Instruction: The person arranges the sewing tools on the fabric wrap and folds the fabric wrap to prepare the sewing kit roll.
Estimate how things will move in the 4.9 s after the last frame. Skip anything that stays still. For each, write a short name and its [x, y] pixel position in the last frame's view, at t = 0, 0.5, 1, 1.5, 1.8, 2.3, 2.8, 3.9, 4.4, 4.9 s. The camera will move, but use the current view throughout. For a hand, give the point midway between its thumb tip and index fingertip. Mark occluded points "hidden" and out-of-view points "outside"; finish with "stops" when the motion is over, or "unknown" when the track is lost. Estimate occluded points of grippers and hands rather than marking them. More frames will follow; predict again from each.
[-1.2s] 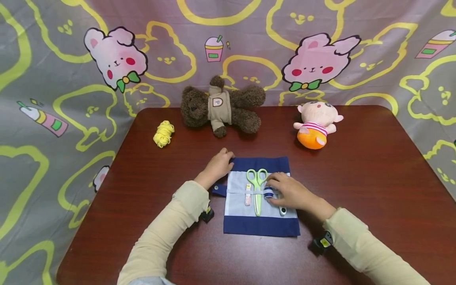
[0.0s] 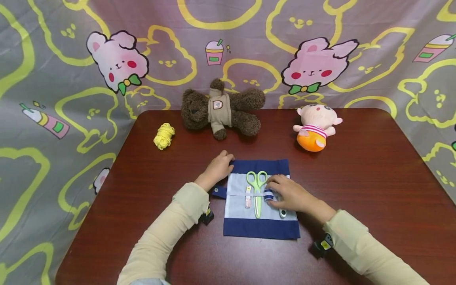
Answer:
navy blue fabric sewing kit wrap: [261, 198] [261, 198] [261, 198] [260, 198] [260, 198] [260, 198] [260, 199] [273, 190] stops
left hand: [234, 163] [234, 163] [235, 163] [243, 193] [242, 226] [238, 231] [224, 216] [233, 168] [235, 174] [248, 217]
right hand: [266, 197] [266, 197] [273, 169] [283, 161] [283, 161] [282, 162] [291, 168] [314, 218] [314, 220] [310, 223]

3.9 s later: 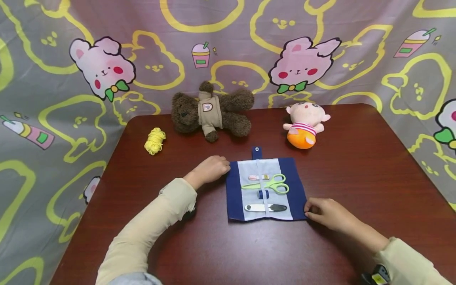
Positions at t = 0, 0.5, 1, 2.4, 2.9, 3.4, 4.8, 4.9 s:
left hand: [225, 170] [227, 176] [241, 218] [235, 200] [236, 198] [235, 202] stops
right hand: [306, 215] [306, 217] [302, 220] [298, 195] [296, 195] [296, 201] stops

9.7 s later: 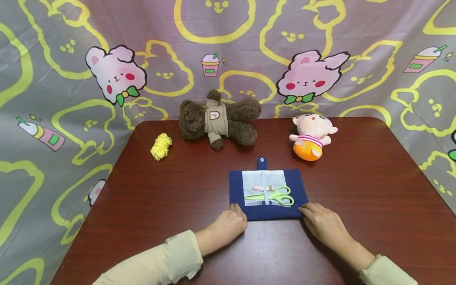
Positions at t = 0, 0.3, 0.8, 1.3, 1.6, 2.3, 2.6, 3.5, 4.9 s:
navy blue fabric sewing kit wrap: [268, 195] [268, 195] [268, 195] [268, 195] [268, 195] [268, 195] [267, 195] [268, 188] [269, 181]
left hand: [241, 214] [241, 214] [241, 214] [240, 213] [240, 213] [240, 213] [239, 215] [236, 192] [238, 176]
right hand: [301, 212] [301, 212] [302, 213] [302, 212] [302, 212] [302, 212] [302, 212] [303, 193] [304, 179]

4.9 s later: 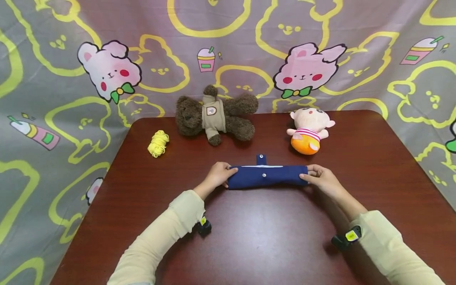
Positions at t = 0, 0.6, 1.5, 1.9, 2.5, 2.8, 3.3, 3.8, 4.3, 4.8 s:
navy blue fabric sewing kit wrap: [267, 177] [269, 176] [271, 182] [271, 185] [271, 186] [270, 190] [270, 192] stops
left hand: [236, 172] [235, 170] [239, 173] [239, 174] [238, 174] [235, 183] [235, 187] [239, 182] [261, 171] [269, 177]
right hand: [302, 173] [301, 172] [308, 181] [307, 185] [308, 182] [304, 181] [301, 183] [275, 185] [270, 188] [269, 189]

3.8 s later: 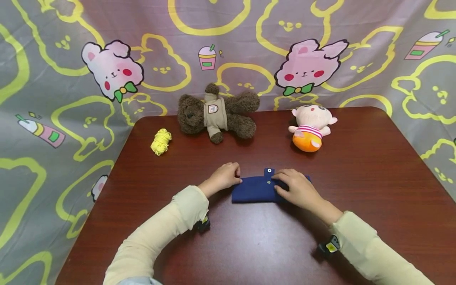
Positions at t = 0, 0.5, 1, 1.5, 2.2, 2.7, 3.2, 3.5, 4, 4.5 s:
left hand: [240, 179] [263, 169] [270, 174] [268, 177] [269, 183] [269, 183] [267, 182] [268, 183] [238, 179] [236, 186]
right hand: [276, 182] [271, 185] [270, 186] [272, 186] [272, 182] [271, 182] [271, 181] [272, 183] [306, 182] [309, 184]

